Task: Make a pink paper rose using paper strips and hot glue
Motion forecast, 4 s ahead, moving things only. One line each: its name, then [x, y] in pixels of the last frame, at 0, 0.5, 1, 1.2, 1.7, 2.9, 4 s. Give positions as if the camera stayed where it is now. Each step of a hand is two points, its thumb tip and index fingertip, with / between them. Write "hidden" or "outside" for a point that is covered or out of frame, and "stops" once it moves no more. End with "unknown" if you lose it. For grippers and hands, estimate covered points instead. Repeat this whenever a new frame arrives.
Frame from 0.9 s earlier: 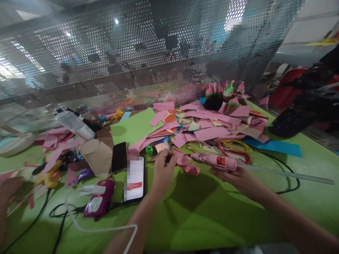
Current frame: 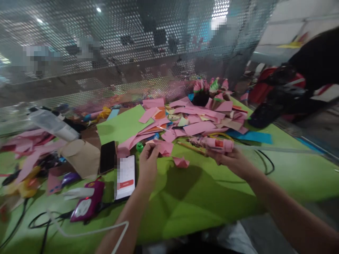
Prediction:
pink hot glue gun: [217, 145] [272, 162] [263, 161] [262, 165] stops
pink paper rose bud: [181, 163] [181, 163] [181, 163] [181, 163] [179, 170] [176, 160] [178, 160]
pink paper petal piece: [164, 147] [165, 146] [168, 149] [168, 149] [166, 149] [173, 150] [175, 151]
left hand: [161, 146]/[159, 151] [164, 146]/[159, 147] [166, 149]/[162, 149] [167, 148]/[163, 150] [162, 147]/[160, 150] [170, 153]/[170, 152] [170, 152]/[172, 154]
right hand: [206, 152]/[205, 153] [263, 162]/[257, 169] [258, 160]/[266, 166] [260, 156]/[263, 157] [186, 165]/[186, 165] [180, 152]/[182, 151] [182, 151]/[187, 152]

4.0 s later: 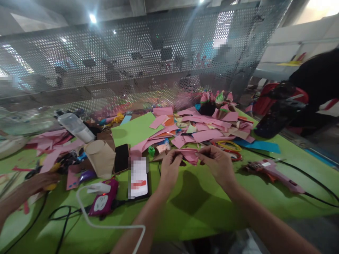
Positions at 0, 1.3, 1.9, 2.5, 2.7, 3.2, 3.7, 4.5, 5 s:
pink paper rose bud: [193, 159] [193, 160] [193, 160] [194, 163] [194, 164] [195, 164] [197, 164] [200, 165] [200, 165]
pink paper petal piece: [188, 153] [187, 153] [188, 152] [187, 154] [188, 155] [189, 156] [190, 158] stops
left hand: [183, 154]/[184, 156] [187, 154]/[186, 154] [188, 154]/[187, 154] [189, 155]/[188, 156] [192, 155]/[189, 157] [189, 156]/[186, 152] stops

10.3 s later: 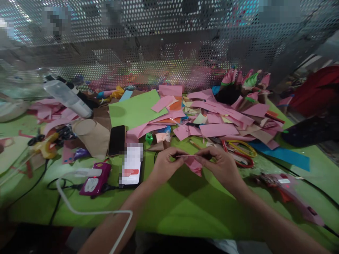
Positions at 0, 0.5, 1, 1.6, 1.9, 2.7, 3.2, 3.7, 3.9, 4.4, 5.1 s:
left hand: [187, 158]/[188, 157] [184, 155]/[185, 156] [183, 152]/[183, 155] [186, 158]/[189, 157] [187, 158]/[189, 158] [185, 155]/[186, 155] [182, 153]/[182, 154] [181, 151]/[180, 153] [181, 151]/[181, 152] [180, 149]/[179, 152] [183, 153]/[184, 155]

